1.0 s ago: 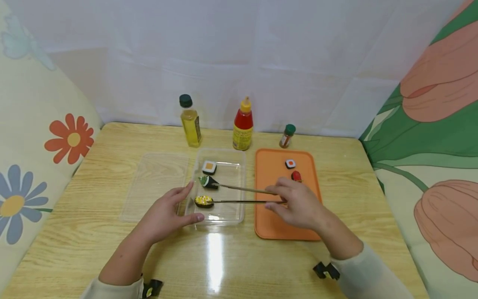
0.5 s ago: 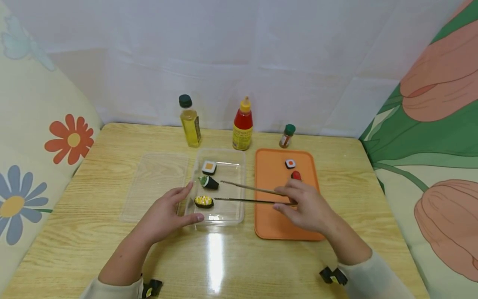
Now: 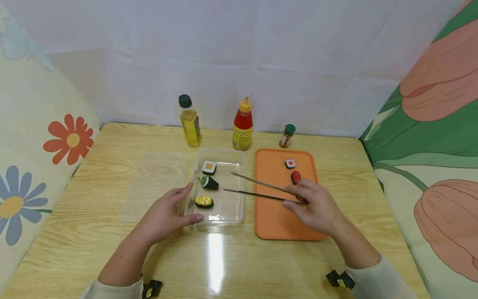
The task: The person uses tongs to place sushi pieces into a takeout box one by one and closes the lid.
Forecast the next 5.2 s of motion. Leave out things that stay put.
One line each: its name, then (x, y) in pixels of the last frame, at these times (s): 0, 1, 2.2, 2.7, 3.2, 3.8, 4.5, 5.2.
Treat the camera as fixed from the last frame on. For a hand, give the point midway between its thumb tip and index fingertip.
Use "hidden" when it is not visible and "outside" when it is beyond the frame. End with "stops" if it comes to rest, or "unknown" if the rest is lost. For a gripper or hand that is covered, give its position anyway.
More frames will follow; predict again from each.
metal tongs: (269, 191) (293, 181) (312, 178) (315, 179) (314, 179) (310, 179) (304, 176) (289, 178)
square sushi roll with red center: (291, 164) (291, 164) (291, 164) (291, 164) (289, 162) (282, 161) (271, 160) (252, 162)
right hand: (268, 197) (290, 190) (308, 186) (309, 186) (308, 186) (304, 186) (298, 185) (283, 186)

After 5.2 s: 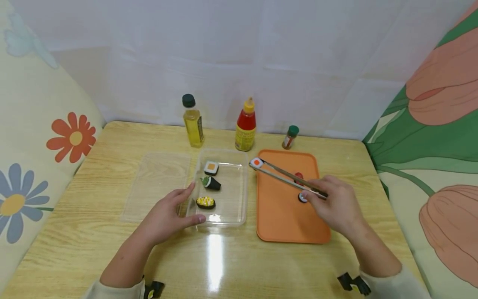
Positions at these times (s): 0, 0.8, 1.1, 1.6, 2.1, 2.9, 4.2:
metal tongs: (293, 179) (269, 175) (265, 171) (257, 167) (252, 163) (247, 160) (253, 157)
square sushi roll with red center: (256, 164) (236, 164) (233, 163) (230, 165) (228, 168) (226, 174) (227, 173)
right hand: (287, 188) (263, 181) (258, 177) (251, 170) (249, 164) (244, 156) (250, 153)

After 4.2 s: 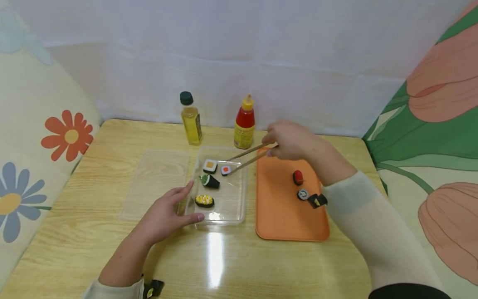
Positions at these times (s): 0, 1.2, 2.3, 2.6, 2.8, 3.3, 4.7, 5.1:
metal tongs: (252, 155) (275, 160) (299, 176) (306, 181) (309, 182) (317, 187) (331, 194) (331, 194)
right hand: (249, 151) (275, 159) (301, 182) (305, 187) (308, 189) (316, 194) (325, 201) (325, 202)

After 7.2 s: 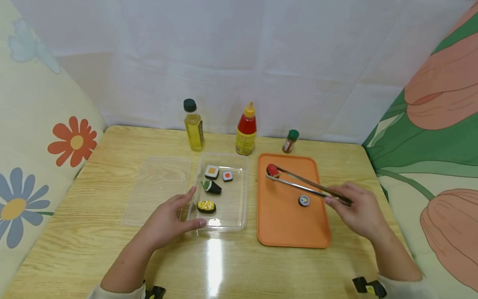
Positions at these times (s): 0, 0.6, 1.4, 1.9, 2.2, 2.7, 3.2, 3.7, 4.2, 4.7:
metal tongs: (311, 186) (295, 183) (275, 185) (269, 185) (266, 183) (259, 177) (253, 175) (252, 176) (254, 175) (260, 176)
red-topped oval sushi: (273, 171) (255, 170) (237, 176) (231, 180) (230, 183) (228, 185) (228, 185) (229, 188) stops
right hand: (309, 195) (296, 191) (276, 191) (268, 188) (265, 183) (256, 176) (249, 174) (248, 175) (251, 175) (257, 175)

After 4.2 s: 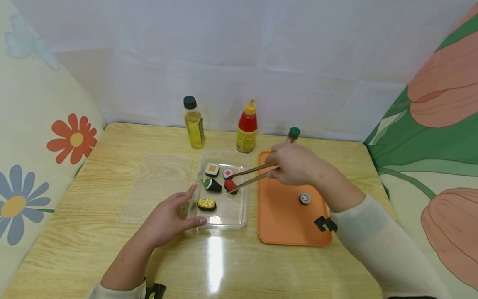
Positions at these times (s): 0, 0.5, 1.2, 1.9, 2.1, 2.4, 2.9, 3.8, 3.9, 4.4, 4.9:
metal tongs: (255, 174) (260, 174) (273, 179) (282, 185) (284, 185) (287, 190) (297, 194) (320, 204) (323, 204) (333, 212) (340, 215)
right hand: (251, 173) (258, 173) (270, 179) (282, 187) (284, 190) (286, 197) (298, 202) (319, 214) (321, 215) (331, 221) (337, 224)

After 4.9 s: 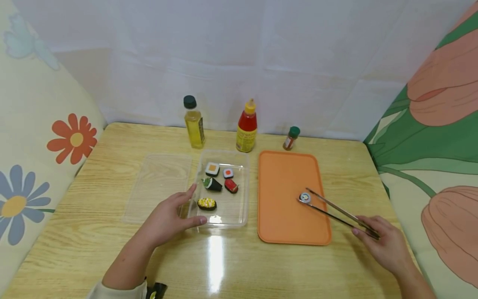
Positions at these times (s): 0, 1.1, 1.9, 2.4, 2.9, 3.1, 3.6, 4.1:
metal tongs: (340, 214) (337, 213) (316, 206) (305, 201) (294, 199) (289, 199) (278, 198) (270, 198)
round sushi roll with multicolored center: (305, 198) (298, 194) (276, 190) (264, 188) (251, 189) (245, 189) (234, 195) (228, 200)
right hand: (337, 223) (334, 222) (315, 215) (305, 209) (294, 206) (288, 205) (277, 203) (271, 198)

